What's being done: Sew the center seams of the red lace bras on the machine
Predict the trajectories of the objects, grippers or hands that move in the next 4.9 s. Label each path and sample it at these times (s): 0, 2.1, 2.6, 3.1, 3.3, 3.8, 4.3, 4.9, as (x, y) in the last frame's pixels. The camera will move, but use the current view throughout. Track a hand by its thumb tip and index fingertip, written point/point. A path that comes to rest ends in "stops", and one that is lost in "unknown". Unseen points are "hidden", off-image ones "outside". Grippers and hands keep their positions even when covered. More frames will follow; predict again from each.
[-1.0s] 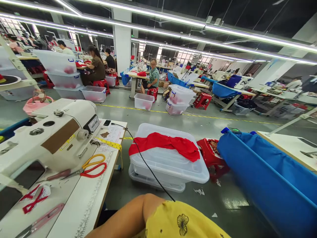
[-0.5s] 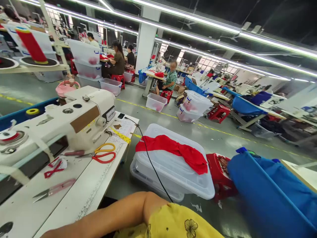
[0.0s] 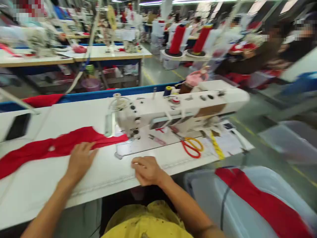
red lace bra: (58, 145) (150, 152) (152, 152) (129, 156) (121, 156) (122, 157) (124, 154) (126, 153)
right hand: (138, 169)/(133, 167) (137, 170)/(132, 170) (137, 172)/(134, 167) (139, 171)/(136, 163) (138, 171)/(134, 164) (132, 166)/(130, 164) (131, 157)/(127, 156) (129, 158)/(127, 150)

